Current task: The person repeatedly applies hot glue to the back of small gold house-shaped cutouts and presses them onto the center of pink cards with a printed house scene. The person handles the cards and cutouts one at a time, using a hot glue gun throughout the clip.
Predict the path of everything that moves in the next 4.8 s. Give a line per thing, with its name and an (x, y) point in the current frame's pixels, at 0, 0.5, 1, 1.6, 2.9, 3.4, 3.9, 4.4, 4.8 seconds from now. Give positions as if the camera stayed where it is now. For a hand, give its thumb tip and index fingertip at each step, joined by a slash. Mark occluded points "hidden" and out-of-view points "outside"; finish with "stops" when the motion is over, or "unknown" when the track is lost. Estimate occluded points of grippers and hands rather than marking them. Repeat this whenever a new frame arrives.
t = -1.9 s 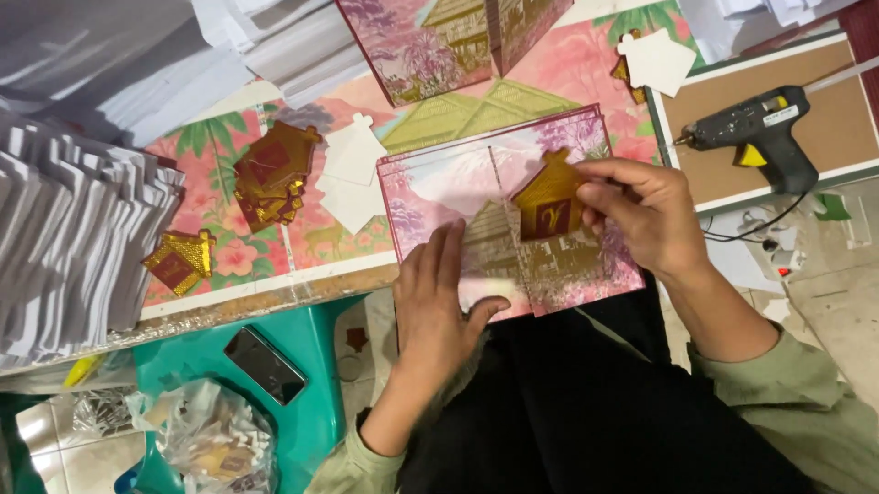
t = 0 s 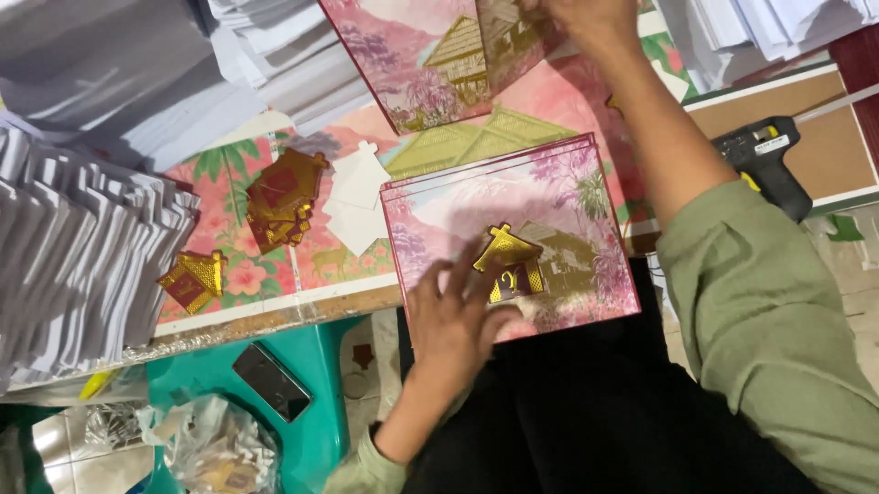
black hot glue gun: (764, 154) (764, 154) (764, 154) (745, 153) (543, 194) (659, 127) (728, 139) (737, 146) (737, 146)
left hand: (523, 313)/(501, 257) (543, 343)/(509, 263) (494, 352)/(423, 288) (511, 352)/(492, 317) (524, 341)/(492, 316) (368, 207)/(359, 192) (372, 196)/(351, 208) (347, 194)/(352, 210) (349, 193)/(351, 185)

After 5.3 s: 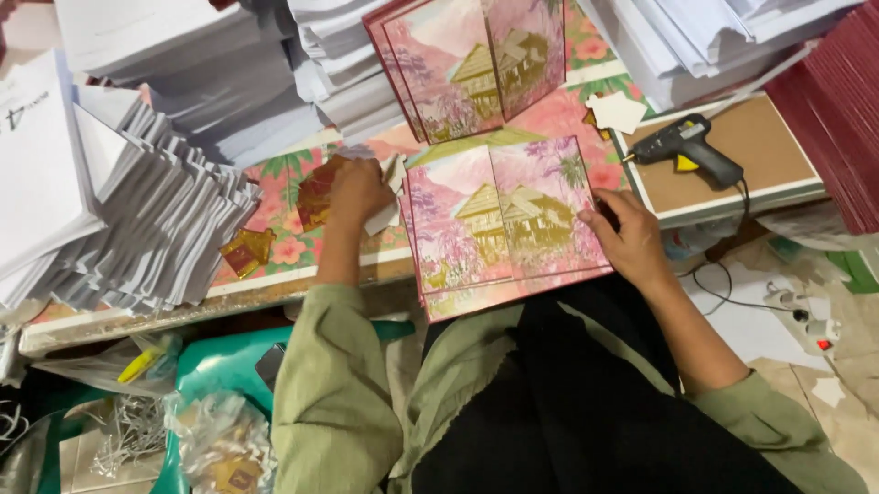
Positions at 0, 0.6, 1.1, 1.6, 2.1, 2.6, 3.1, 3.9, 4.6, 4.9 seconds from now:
black hot glue gun: (684, 145) (684, 145) (684, 145) (684, 145) (684, 145) (684, 145) (663, 147) (625, 149) (521, 177) (516, 174)
gold house-shaped cutout: hidden (477, 182) (548, 190) (510, 209) (506, 210) (508, 212) (524, 198) hidden hidden hidden
pink card with house scene: (503, 215) (496, 195) (506, 202) (502, 208) (505, 209) (510, 205) (512, 224) hidden hidden hidden
pink card with house scene: (488, 62) (488, 62) (488, 62) (488, 62) (488, 62) (484, 63) (517, 120) (499, 184) (489, 188) (492, 187)
left hand: (384, 188)/(376, 180) (462, 193)/(465, 184) (497, 250)/(458, 180) (533, 300)/(493, 214) (536, 304)/(501, 221) (529, 305)/(500, 219) (463, 251)/(425, 210) (512, 284)/(502, 254) (507, 279)/(501, 253) (507, 275)/(501, 252)
right hand: (583, 213)/(593, 193) (509, 190)/(512, 151) (564, 163)/(558, 162) (524, 195)/(519, 190) (525, 200)/(512, 192) (532, 44)/(570, 2) (615, 103)/(625, 80) (635, 172)/(654, 141) (559, 175)/(551, 161) (560, 167)/(549, 155)

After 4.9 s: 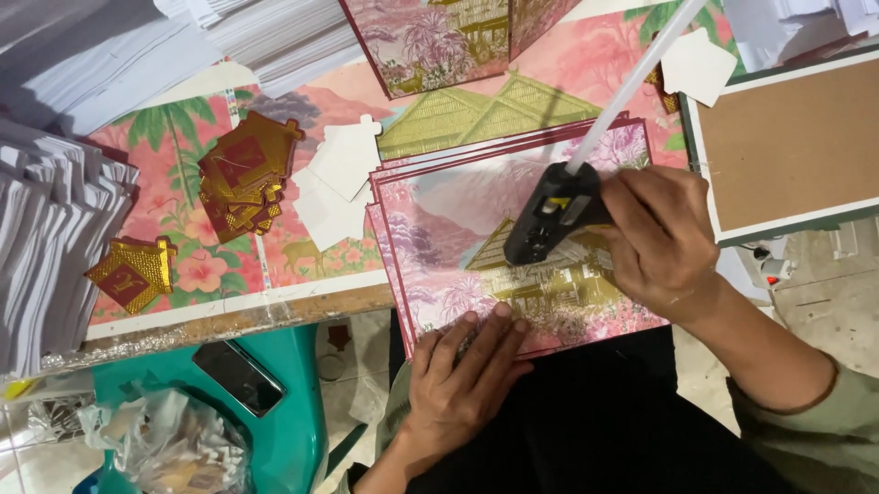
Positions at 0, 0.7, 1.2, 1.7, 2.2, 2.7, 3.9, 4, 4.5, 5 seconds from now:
black hot glue gun: (556, 210) (762, 99) (798, 120) (810, 119) (826, 118) stops
gold house-shaped cutout: hidden hidden hidden hidden (489, 224) (426, 229) (154, 269) stops
gold house-shaped cutout: hidden hidden hidden hidden hidden hidden (323, 224) (448, 262) (597, 226) (536, 262)
left hand: (532, 359)/(524, 324) (354, 186)/(328, 162) (326, 173)/(334, 181) (290, 200)/(299, 198) (458, 254)/(460, 248) (374, 263)/(386, 261) (301, 232)/(305, 220) (414, 263)/(421, 252) (514, 330)/(468, 238) (506, 342)/(520, 276)
right hand: (627, 205)/(611, 182) (733, 141)/(813, 95) (767, 148)/(858, 117) unknown

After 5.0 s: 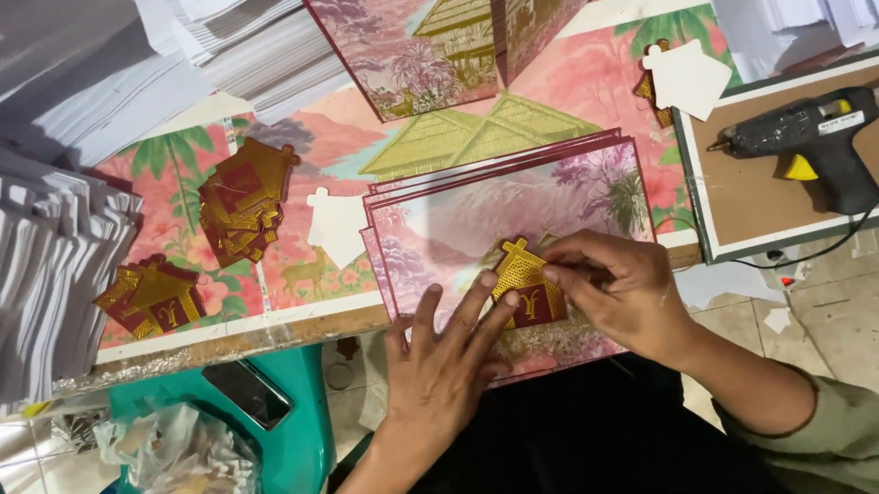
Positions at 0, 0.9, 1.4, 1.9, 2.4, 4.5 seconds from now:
black hot glue gun: (810, 137) (810, 137) (810, 137) (797, 136) (555, 274) (792, 166)
pink card with house scene: (474, 41) outside (532, 254) (527, 276) (520, 277) (626, 276)
left hand: (504, 361)/(514, 297) (375, 296)/(359, 254) (534, 417)/(512, 355) (533, 381)/(533, 357) (527, 378)/(530, 363) (586, 304)/(591, 235)
right hand: (544, 277)/(541, 263) outside (667, 227)/(666, 211) (774, 173)/(839, 147) (599, 275)/(601, 243) (633, 378)/(572, 348)

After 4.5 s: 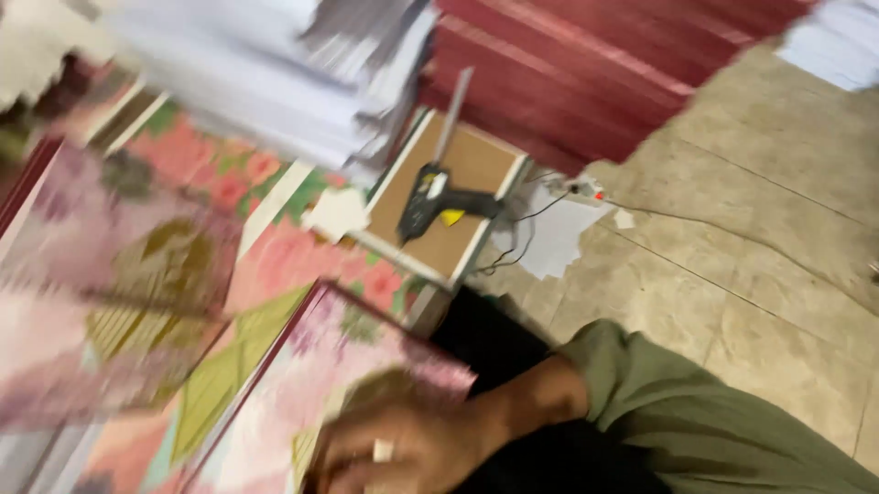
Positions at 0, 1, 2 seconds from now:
pink card with house scene: (336, 398) (342, 429) (330, 427)
left hand: (327, 440)/(276, 405) outside/(301, 488) outside/(343, 470)
right hand: (340, 491)/(320, 492) (360, 422)/(338, 402) (355, 428)/(334, 424)

